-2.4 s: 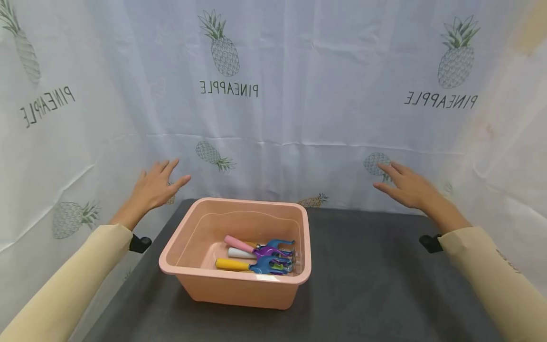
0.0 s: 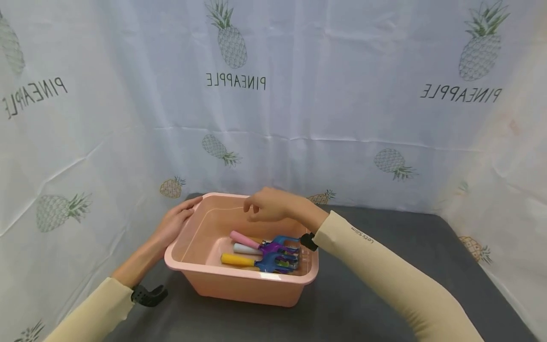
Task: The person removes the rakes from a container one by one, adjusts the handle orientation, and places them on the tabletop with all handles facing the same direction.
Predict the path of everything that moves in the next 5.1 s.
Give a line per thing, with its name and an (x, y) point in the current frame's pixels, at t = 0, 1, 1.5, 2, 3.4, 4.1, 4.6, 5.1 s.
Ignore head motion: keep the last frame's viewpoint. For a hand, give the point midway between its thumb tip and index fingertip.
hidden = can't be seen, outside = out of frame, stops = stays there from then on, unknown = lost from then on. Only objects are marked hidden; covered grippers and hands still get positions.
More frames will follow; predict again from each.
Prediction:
purple rake with pink handle: (261, 246) (261, 246) (261, 246) (261, 247) (257, 243) (255, 237) (252, 232) (254, 224)
right hand: (244, 218) (237, 238) (238, 240) (234, 241) (227, 240) (218, 231) (217, 226) (224, 219)

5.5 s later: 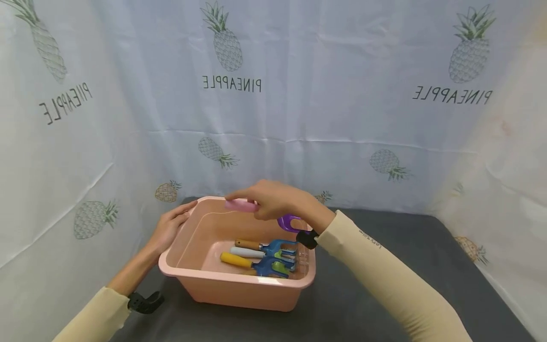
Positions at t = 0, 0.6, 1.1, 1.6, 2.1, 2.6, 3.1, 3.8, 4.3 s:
purple rake with pink handle: (269, 214) (305, 204) (330, 206) (349, 210) (358, 219) (359, 231) (357, 236) stops
right hand: (240, 209) (278, 199) (301, 198) (324, 201) (338, 212) (343, 226) (340, 231) (337, 237) (336, 237)

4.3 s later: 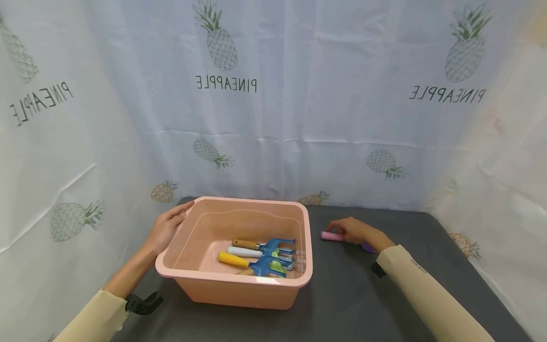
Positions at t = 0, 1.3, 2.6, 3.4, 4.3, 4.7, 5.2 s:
right hand: (334, 237) (286, 208) (226, 235) (219, 247) (227, 257) (229, 260) (231, 265)

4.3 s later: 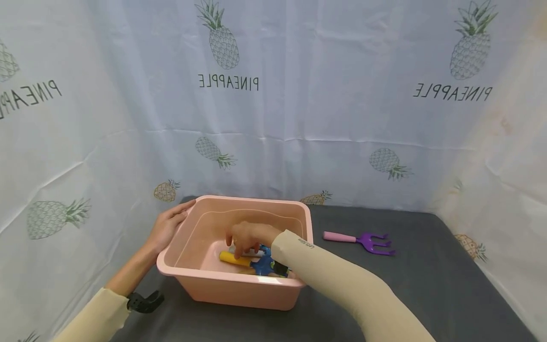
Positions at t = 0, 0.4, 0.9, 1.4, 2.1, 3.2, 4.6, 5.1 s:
blue rake with yellow handle: (254, 264) (254, 264) (253, 265) (251, 263) (247, 249) (252, 224) (341, 214) (359, 230)
right hand: (228, 256) (230, 259) (233, 263) (226, 261) (221, 246) (226, 218) (315, 205) (337, 225)

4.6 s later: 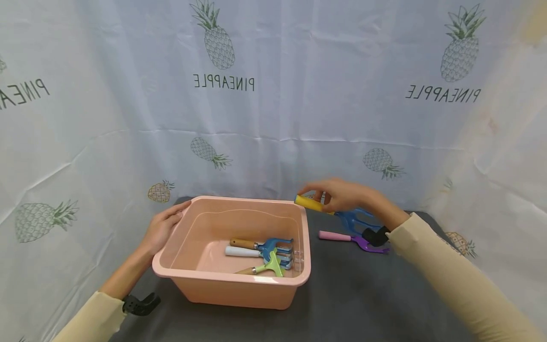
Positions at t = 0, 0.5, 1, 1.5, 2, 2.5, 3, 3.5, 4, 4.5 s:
blue rake with yellow handle: (336, 213) (353, 229) (359, 253) (362, 267) stops
right hand: (310, 205) (332, 224) (341, 252) (343, 268) (342, 270) (340, 269) (339, 270) (336, 259) (332, 240) (315, 219)

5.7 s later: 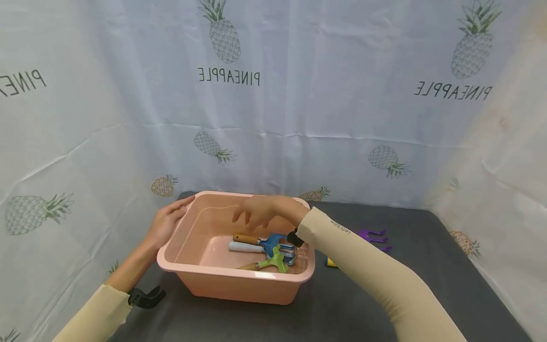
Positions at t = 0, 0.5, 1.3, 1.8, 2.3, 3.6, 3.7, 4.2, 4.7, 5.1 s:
blue rake with wooden handle: (262, 242) (262, 242) (262, 242) (263, 243) (262, 245) (256, 237) (255, 236) (256, 232) (257, 230) (253, 227)
right hand: (237, 229) (237, 234) (232, 235) (237, 244) (240, 244) (233, 236) (231, 233) (232, 231) (234, 230) (224, 227)

